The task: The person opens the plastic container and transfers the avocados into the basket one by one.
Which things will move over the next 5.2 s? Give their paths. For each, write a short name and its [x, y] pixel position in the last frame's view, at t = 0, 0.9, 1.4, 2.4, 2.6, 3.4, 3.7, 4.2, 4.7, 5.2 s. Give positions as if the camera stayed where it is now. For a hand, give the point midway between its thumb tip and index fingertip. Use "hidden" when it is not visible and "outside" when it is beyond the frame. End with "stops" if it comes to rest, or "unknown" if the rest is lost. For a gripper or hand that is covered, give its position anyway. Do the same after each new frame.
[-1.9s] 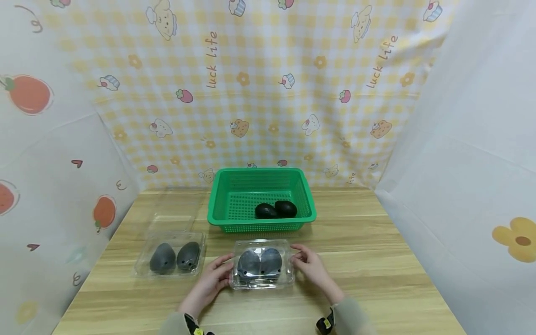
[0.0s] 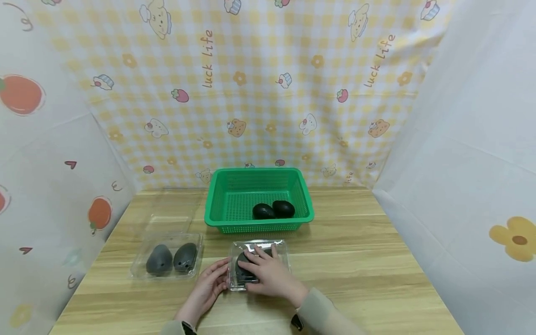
right hand: [238, 276] [238, 274] [239, 273] [239, 276] [241, 277] [266, 276] [269, 275] [269, 271] [269, 271] [271, 266]

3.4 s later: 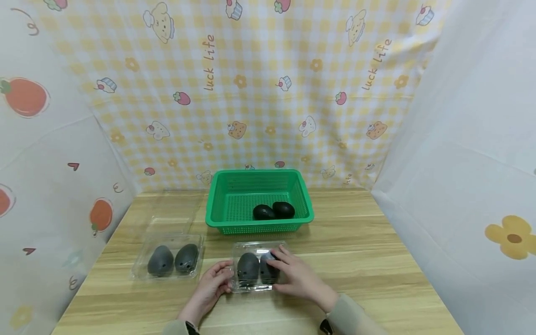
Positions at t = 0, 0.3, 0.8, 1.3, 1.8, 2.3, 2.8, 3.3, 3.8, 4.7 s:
left hand: [230, 271] [231, 271] [230, 270] [231, 271] [230, 270] [230, 271] [231, 271] [231, 268] [228, 266] [244, 291]
right hand: [267, 276] [270, 274] [269, 271] [270, 270] [272, 266] [271, 260] [268, 245] [271, 234] [282, 229] [291, 229]

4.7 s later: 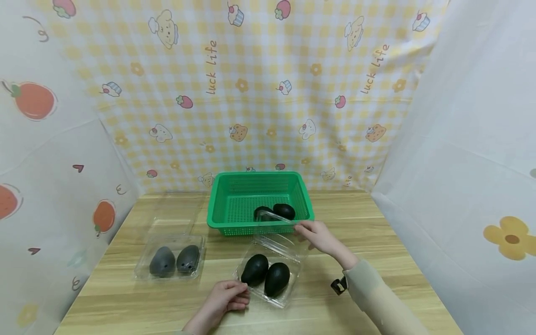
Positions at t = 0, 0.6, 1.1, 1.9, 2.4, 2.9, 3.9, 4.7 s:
dark avocado: [255, 270] [250, 266] [247, 261] [247, 256] stops
left hand: [245, 291] [232, 278] [226, 267] [224, 258] [224, 255] [224, 256] [224, 266] [224, 266]
right hand: [292, 230] [300, 242] [305, 253] [310, 269] [310, 274] [313, 280] stops

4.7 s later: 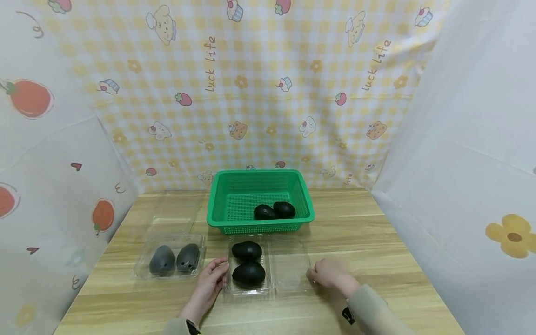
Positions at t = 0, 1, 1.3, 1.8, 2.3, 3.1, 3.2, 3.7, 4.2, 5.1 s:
right hand: [311, 277] [274, 254] [262, 251] [246, 251] [241, 250] [239, 253] stops

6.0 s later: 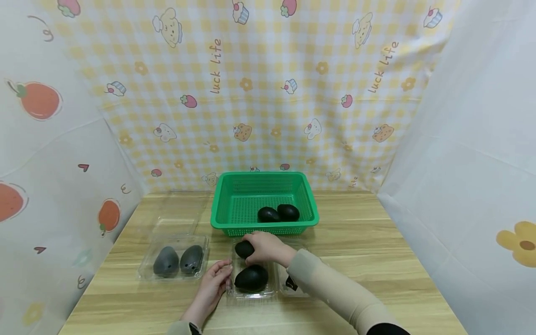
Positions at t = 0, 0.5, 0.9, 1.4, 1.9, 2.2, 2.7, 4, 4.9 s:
dark avocado: [247, 248] [248, 250] [250, 251] [254, 250] [255, 248] [256, 245] [255, 242] [250, 223] [249, 209]
right hand: [240, 254] [241, 255] [243, 255] [247, 255] [248, 252] [248, 249] [248, 245] [241, 226] [240, 213]

